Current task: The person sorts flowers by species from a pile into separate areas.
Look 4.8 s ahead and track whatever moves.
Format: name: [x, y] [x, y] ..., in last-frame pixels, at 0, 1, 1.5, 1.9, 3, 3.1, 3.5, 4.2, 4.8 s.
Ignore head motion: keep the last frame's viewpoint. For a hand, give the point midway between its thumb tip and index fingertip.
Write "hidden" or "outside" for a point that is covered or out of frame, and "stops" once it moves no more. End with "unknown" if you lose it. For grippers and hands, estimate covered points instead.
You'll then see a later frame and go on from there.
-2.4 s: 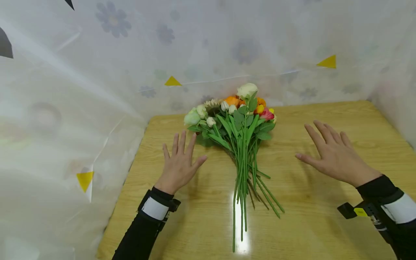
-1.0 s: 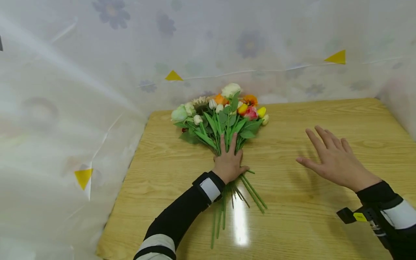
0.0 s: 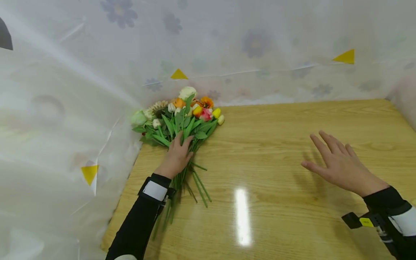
white rose: [185, 114] [234, 114] [258, 122] [323, 121] [395, 136] [401, 137] stops
pale yellow tulip: hidden [187, 113] [187, 113] [187, 113] [187, 113] [187, 113] [185, 120] [210, 120] [258, 128]
left hand: [194, 145] [242, 151] [269, 162] [236, 156] [185, 161] [184, 164] [181, 170] [219, 153] [264, 168]
right hand: [311, 150] [267, 172] [269, 183] [331, 171] unknown

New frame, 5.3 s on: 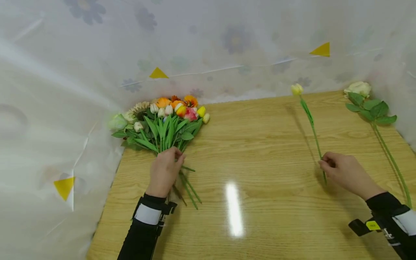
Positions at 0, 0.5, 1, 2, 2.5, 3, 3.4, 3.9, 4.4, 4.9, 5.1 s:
pale yellow tulip: [313, 129] [324, 135] [327, 137] stops
red and yellow tulip: [181, 111] [181, 111] [178, 115] [244, 131] [252, 131] [317, 128] [325, 134] [322, 135] [318, 136] [307, 139] [307, 138]
left hand: [186, 157] [173, 167] [168, 169] [251, 163] [242, 155] [179, 148] [175, 161] [178, 167] [182, 161] [189, 161] [188, 165]
right hand: [322, 166] [336, 168] [332, 166] [253, 178] [269, 173] [321, 159] [331, 165] [330, 167] [329, 167] [323, 164] [324, 165]

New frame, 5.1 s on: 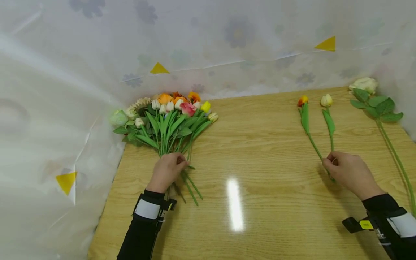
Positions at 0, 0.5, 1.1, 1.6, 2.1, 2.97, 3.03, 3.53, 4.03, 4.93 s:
pink rose: [188, 110] [188, 110] [189, 118] [203, 132] [250, 142] [324, 125] [339, 124] hidden hidden [389, 137]
white tulip: [170, 108] [170, 108] [170, 108] [170, 108] [170, 108] [170, 108] [170, 108] [170, 108] [170, 108] [180, 123]
left hand: [188, 162] [170, 152] [173, 152] [202, 146] [251, 160] [229, 159] [223, 159] [187, 153] [172, 156] [186, 150]
right hand: [326, 163] [326, 164] [326, 165] [311, 164] [261, 185] [325, 159] [338, 155] unknown

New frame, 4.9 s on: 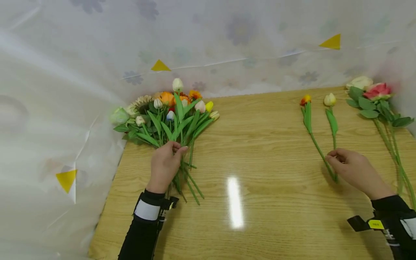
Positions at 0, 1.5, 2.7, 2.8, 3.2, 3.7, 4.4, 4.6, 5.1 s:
white tulip: [181, 123] [306, 124] [328, 132] [326, 131] [322, 132] stops
pale pink tulip: [200, 108] [200, 108] [193, 126] [192, 126] [200, 134] [240, 131] [256, 137] [280, 128] [335, 122]
left hand: [187, 150] [224, 153] [180, 163] [181, 162] [199, 156] [245, 164] [244, 159] [212, 149] [175, 154]
right hand: [328, 158] [306, 163] [337, 159] [337, 158] [317, 161] [266, 177] [272, 184] [290, 173] [334, 156]

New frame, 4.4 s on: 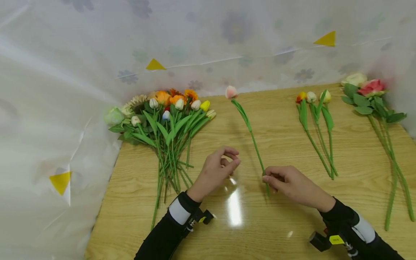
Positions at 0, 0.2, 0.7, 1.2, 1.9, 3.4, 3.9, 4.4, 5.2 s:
pale pink tulip: [252, 136] [277, 126] [330, 119] [324, 127] stops
light blue tulip: [168, 134] [168, 134] [168, 134] [168, 134] [176, 130] [282, 129] [319, 127] stops
white tulip: [179, 105] [179, 105] [179, 105] [179, 105] [197, 141] [214, 146] [211, 151] [212, 153] [249, 144]
left hand: [241, 158] [209, 148] [172, 154] [172, 158] [181, 152] [223, 160] [205, 169] [209, 171] [254, 167]
right hand: [269, 182] [287, 171] [330, 153] [330, 157] [319, 158] [291, 168] [326, 153] [325, 153] [256, 191]

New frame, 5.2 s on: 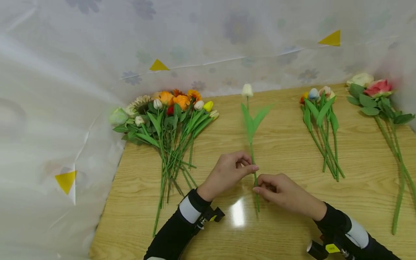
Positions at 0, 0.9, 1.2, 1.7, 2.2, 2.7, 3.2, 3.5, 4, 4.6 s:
white tulip: [252, 144] [325, 116] [325, 125] stops
orange marigold: [194, 95] [194, 95] [194, 95] [194, 95] [193, 98] [205, 102] [246, 116] [253, 119] [286, 104] [383, 106]
left hand: [257, 168] [186, 150] [179, 154] [179, 149] [182, 146] [199, 141] [252, 156] [264, 162] [247, 154] [191, 148]
right hand: [259, 192] [325, 158] [329, 157] [330, 160] [331, 160] [315, 159] [262, 173] [264, 179] [299, 163] [388, 153]

